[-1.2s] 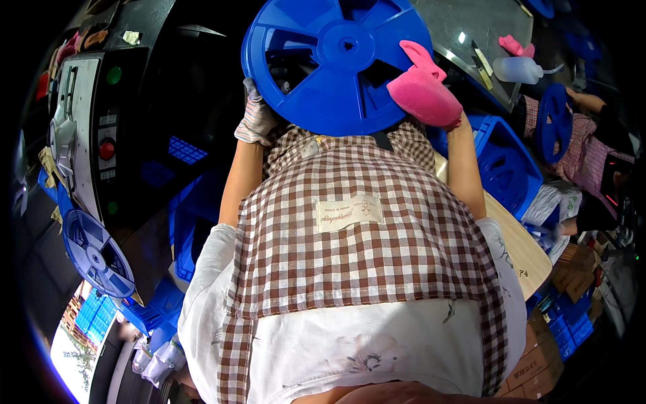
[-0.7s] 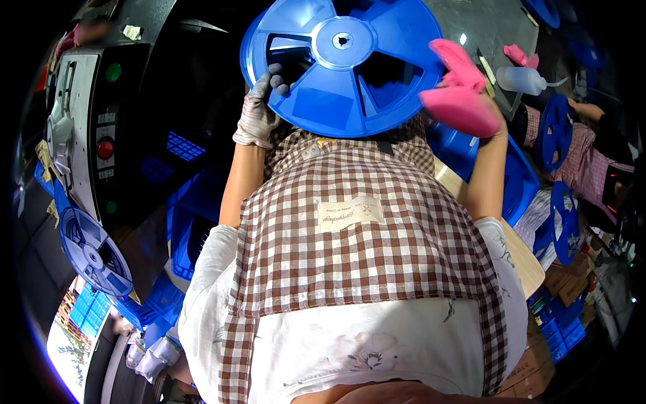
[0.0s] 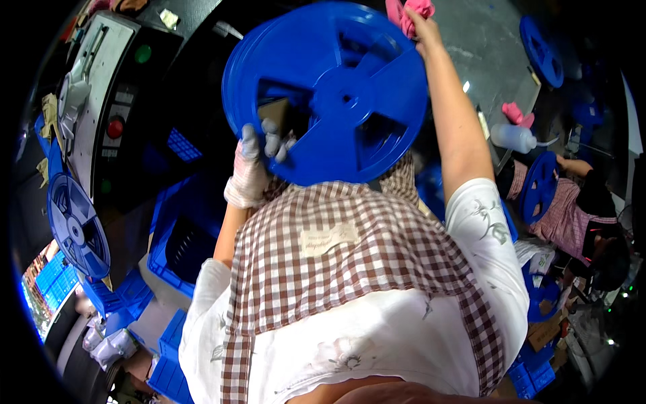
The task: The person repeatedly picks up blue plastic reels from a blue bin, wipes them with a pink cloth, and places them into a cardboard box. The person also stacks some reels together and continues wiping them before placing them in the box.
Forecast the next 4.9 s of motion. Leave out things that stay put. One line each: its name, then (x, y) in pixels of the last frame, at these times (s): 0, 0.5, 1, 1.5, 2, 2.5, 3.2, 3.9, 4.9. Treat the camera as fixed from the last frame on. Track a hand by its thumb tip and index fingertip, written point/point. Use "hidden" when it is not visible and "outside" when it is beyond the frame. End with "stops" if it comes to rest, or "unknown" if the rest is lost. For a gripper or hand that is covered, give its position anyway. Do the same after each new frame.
pink cloth: (408, 12) (375, 4) outside hidden hidden hidden hidden hidden hidden
stack of blue plastic reels: (325, 96) (275, 106) (275, 102) (283, 98) (328, 87) (270, 108) (281, 118) (295, 107) (219, 249)
blue plastic reel: (341, 98) (293, 101) (298, 98) (303, 92) (377, 84) (451, 98) (469, 124) (343, 100) (341, 78)
left hand: (241, 131)/(276, 128) (221, 145)/(252, 139) (251, 133)/(277, 123) (283, 137)/(300, 116) (317, 129)/(336, 117) (202, 154)/(239, 123) (198, 163)/(242, 131) (297, 147)/(292, 117) (215, 291)/(212, 239)
right hand: (407, 8)/(407, 10) outside outside outside (405, 97)/(387, 91) (540, 167)/(531, 161) (471, 182)/(484, 165) (324, 163)/(314, 88) (491, 48)/(461, 31)

